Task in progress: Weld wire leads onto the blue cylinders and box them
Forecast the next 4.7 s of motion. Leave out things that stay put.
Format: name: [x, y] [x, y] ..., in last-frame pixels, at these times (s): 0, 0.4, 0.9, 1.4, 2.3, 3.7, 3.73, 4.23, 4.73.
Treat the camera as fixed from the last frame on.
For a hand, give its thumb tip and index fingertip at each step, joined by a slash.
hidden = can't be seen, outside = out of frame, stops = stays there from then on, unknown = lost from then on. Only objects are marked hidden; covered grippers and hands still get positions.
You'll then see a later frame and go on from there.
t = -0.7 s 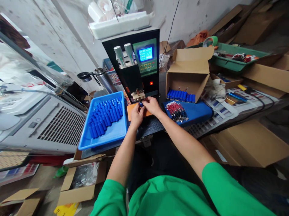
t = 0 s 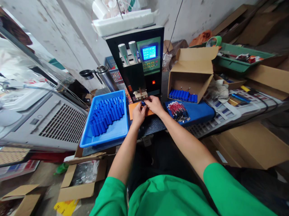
blue cylinder battery: [143, 104] [143, 104] [143, 104] [146, 105] [151, 102] [189, 93] [189, 93] [189, 92] hidden
red and black wire lead: [146, 102] [146, 102] [146, 102] [150, 102] [158, 102] hidden hidden hidden hidden
right hand: [144, 100]/[146, 102] [144, 100]/[145, 102] [145, 101]/[146, 103] [144, 106]/[145, 106] [152, 99]/[151, 102] [188, 98]/[187, 93] [188, 97]/[187, 92] [189, 96]/[187, 91] [184, 99]/[182, 101]

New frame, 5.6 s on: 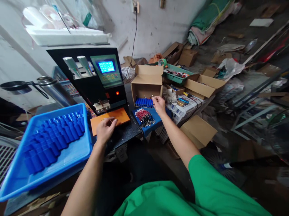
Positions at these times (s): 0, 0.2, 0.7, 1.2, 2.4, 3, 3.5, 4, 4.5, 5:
blue cylinder battery: hidden hidden hidden hidden [76, 140] [75, 136] [109, 119] stops
red and black wire lead: [154, 98] [149, 100] [128, 124] [122, 135] [126, 141] [131, 134] [126, 119] [116, 115] [113, 114] [113, 115]
left hand: [116, 119]/[115, 120] [118, 120]/[117, 118] [128, 129]/[127, 128] [123, 137]/[121, 136] [75, 146]/[74, 133] [81, 135]/[75, 133] [113, 119]/[110, 119] stops
right hand: [152, 96]/[152, 99] [146, 98]/[147, 102] [127, 120]/[128, 123] [121, 136]/[124, 137] [123, 140]/[125, 143] [127, 134]/[128, 136] [125, 117]/[126, 120] [114, 112]/[115, 115] [111, 114]/[111, 116] [111, 114]/[111, 117]

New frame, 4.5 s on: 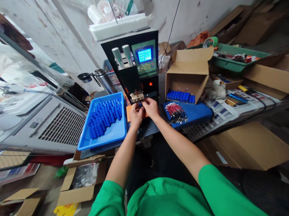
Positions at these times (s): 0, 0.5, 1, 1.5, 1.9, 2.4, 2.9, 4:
red and black wire lead: [144, 102] [144, 102] [144, 102] [146, 107] [147, 107] [145, 108] [149, 108] [145, 104]
left hand: [143, 107]/[142, 105] [142, 107]/[142, 105] [143, 107]/[142, 106] [138, 108]/[138, 108] [141, 116]/[141, 117] [142, 110]/[143, 112] [145, 114]/[147, 107] [144, 107]/[143, 106]
right hand: [142, 101]/[142, 104] [142, 102]/[142, 104] [142, 101]/[143, 105] [146, 103]/[147, 106] [146, 103]/[147, 107] [143, 109]/[144, 110] [148, 102]/[149, 105] [144, 100]/[145, 102]

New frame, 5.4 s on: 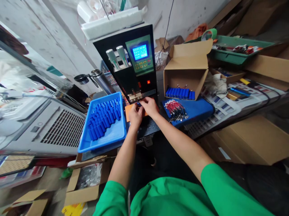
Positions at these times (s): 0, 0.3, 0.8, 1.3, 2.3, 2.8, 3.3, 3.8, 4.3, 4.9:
blue cylinder battery: [139, 105] [140, 105] [149, 104] [190, 92] hidden hidden hidden hidden hidden hidden
red and black wire lead: hidden hidden hidden hidden hidden hidden [180, 87] [150, 106] [142, 116] [146, 115]
left hand: [142, 106]/[141, 106] [143, 106]/[142, 107] [146, 107]/[141, 102] [146, 106]/[143, 105] [145, 107]/[144, 106] [145, 107]/[144, 106] [145, 107]/[144, 106] [150, 113]/[150, 111] [143, 118]/[141, 121] [118, 119]/[116, 113]
right hand: [140, 100]/[141, 103] [142, 101]/[141, 104] [150, 100]/[150, 105] [190, 94]/[192, 90] [179, 98]/[176, 99] [178, 99]/[176, 101] [177, 87]/[177, 91] [149, 101]/[150, 104] [139, 116]/[142, 115] [143, 115]/[146, 117]

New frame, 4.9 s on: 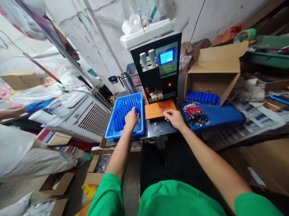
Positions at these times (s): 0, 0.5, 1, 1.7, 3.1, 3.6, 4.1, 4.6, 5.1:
blue cylinder battery: [137, 111] [136, 110] [158, 103] [158, 103] [158, 102] [160, 104] [160, 103] [160, 104] [160, 107]
red and black wire lead: [164, 112] [168, 112] [173, 104] [162, 100] [163, 102] [165, 105] [163, 106] [164, 106] [168, 106]
left hand: [138, 114]/[136, 108] [139, 111]/[136, 108] [161, 104]/[159, 102] [161, 105]/[162, 101] [161, 105]/[161, 102] [156, 109]/[156, 110] [159, 109]/[159, 110] [159, 109]/[159, 108] [163, 110]/[163, 103]
right hand: [162, 112]/[164, 114] [165, 110]/[166, 112] [170, 102]/[171, 105] [159, 98]/[160, 101] [161, 100]/[163, 104] [162, 99]/[165, 104] [161, 105]/[162, 105] [164, 103]/[164, 105] [166, 100]/[167, 103]

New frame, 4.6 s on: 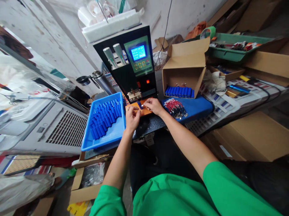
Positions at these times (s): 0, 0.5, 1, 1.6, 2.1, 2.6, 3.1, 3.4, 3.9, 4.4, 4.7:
blue cylinder battery: [140, 105] [142, 108] [139, 104] [138, 103] [138, 104] [138, 104] [138, 104] [138, 104] [141, 105] [163, 93] [192, 90]
red and black wire lead: [144, 107] [148, 106] [145, 105] [142, 101] [142, 101] [141, 101] hidden hidden hidden [169, 94] hidden
left hand: [140, 110]/[139, 110] [144, 111]/[143, 104] [142, 105]/[142, 105] [142, 105]/[142, 102] [141, 106]/[142, 102] [141, 105]/[142, 102] [141, 106]/[142, 103] [141, 105]/[142, 103] [143, 107]/[142, 107] [146, 105]/[142, 104] [144, 104]/[142, 104]
right hand: [143, 103]/[145, 105] [145, 101]/[147, 103] [144, 100]/[147, 103] [140, 99]/[141, 101] [139, 100]/[140, 102] [139, 100]/[141, 102] [139, 100]/[140, 102] [139, 100]/[140, 102] [140, 106]/[142, 108] [165, 93]/[163, 92] [193, 92]/[193, 87]

